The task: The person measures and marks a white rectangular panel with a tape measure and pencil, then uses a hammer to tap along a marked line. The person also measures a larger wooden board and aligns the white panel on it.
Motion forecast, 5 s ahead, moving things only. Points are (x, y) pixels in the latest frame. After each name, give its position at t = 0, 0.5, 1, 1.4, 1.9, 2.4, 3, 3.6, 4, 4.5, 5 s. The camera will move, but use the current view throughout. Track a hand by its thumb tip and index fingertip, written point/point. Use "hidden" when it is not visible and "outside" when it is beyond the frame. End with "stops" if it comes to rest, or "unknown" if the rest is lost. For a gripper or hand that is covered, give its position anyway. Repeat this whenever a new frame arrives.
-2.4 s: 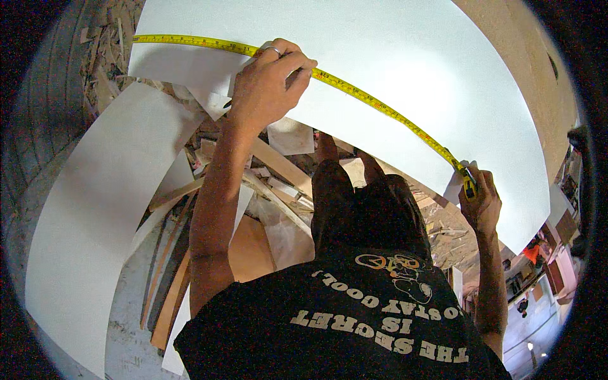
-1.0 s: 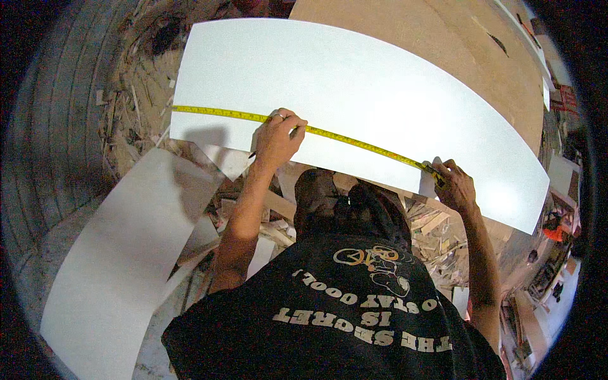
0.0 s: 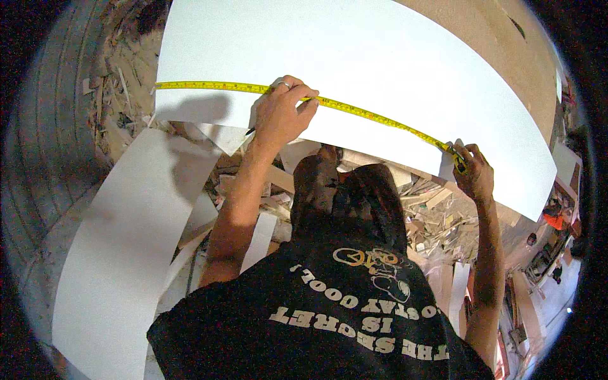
left hand: (314, 101)/(312, 96) (322, 104)/(310, 93) (329, 105)/(310, 93) stops

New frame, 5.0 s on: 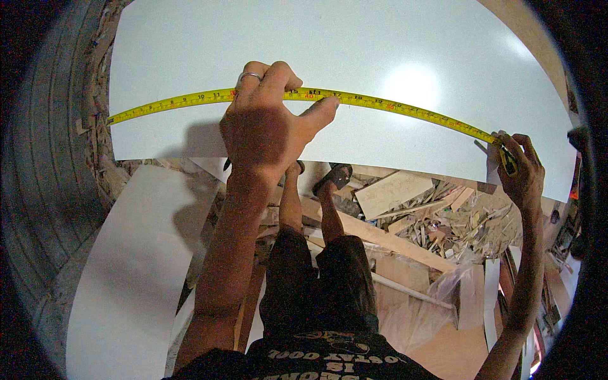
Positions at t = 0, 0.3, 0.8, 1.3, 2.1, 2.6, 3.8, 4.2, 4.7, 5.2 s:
yellow tape measure: (508, 161) (509, 162) (508, 162) (508, 162) (508, 162) (509, 160) (510, 154) (511, 152) (443, 183) (423, 295)
left hand: (326, 104)/(291, 89) (326, 104)/(291, 89) (326, 104)/(291, 89) (326, 104)/(290, 89) (327, 104)/(291, 89) (326, 102)/(290, 86) (328, 98)/(289, 82) (329, 98)/(291, 83) (266, 151)/(237, 141) (463, 286)/(474, 273)
right hand: (505, 158)/(502, 133) (505, 158)/(502, 133) (503, 157)/(502, 133) (503, 159)/(502, 133) (503, 158)/(502, 132) (503, 156)/(503, 131) (505, 154)/(504, 129) (500, 154)/(501, 130) (450, 203)/(439, 175) (391, 286)/(419, 258)

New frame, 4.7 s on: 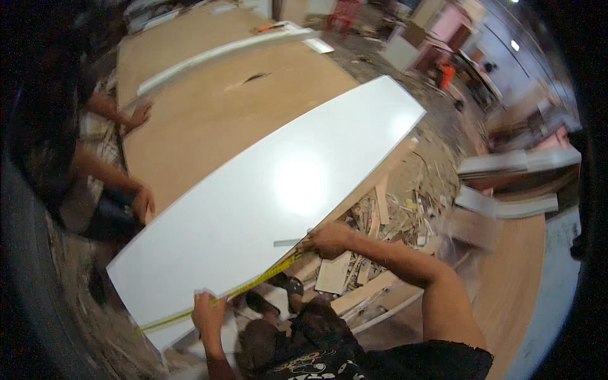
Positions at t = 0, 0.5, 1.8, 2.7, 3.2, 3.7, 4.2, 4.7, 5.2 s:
yellow tape measure: (306, 249) (362, 296) (445, 132) (393, 55) (359, 37) (297, 21) (276, 20) stops
black pen: hidden hidden (349, 149) (369, 100) (370, 79) (356, 63) (338, 39) (320, 31) (293, 26)
thin dark pencil: hidden hidden hidden hidden hidden (299, 12) (277, 11) (266, 19) (267, 4)
left hand: (226, 297)/(213, 300) (348, 275)/(349, 266) (344, 128)/(334, 127) (360, 93)/(353, 91) (359, 73)/(358, 75) (344, 61)/(343, 63) (338, 40)/(331, 41) (316, 31)/(311, 33) (295, 23)/(292, 26)
right hand: (322, 250)/(307, 246) (345, 309)/(351, 283) (446, 125)/(438, 130) (388, 49)/(384, 54) (354, 35)/(351, 42) (292, 24)/(286, 26) (270, 20)/(264, 22) (261, 28)/(256, 28) (298, 28)/(295, 31)

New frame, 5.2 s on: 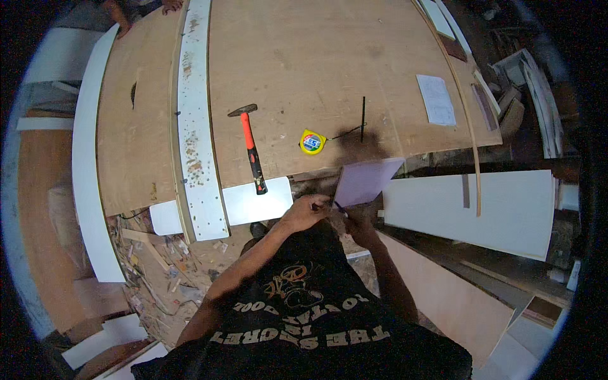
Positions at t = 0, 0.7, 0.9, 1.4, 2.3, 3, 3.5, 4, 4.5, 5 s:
yellow tape measure: (312, 142) (312, 142) (312, 142) (312, 142) (312, 142) (312, 142) (312, 142) (362, 140) (154, 243) (143, 207)
white T-shaped guide fence: (195, 157) (195, 157) (195, 157) (195, 157) (202, 145) (222, 140) (224, 138) (258, 118) stops
left hand: (327, 208)/(327, 200) (268, 212)/(269, 200) (236, 218)/(234, 207) (163, 226)/(161, 224) (172, 203)/(169, 204) (184, 200)/(184, 205) (190, 198)/(190, 204) (183, 226)/(177, 206) (151, 261)/(150, 228) (140, 208)/(142, 194)
right hand: (343, 226)/(341, 218) (340, 228)/(335, 219) (337, 228)/(336, 221) (313, 192)/(315, 186) (332, 175)/(347, 170) (329, 184)/(333, 184) (342, 155)/(357, 147) (362, 135)/(369, 129) (151, 247)/(155, 231) (152, 179)/(156, 179)

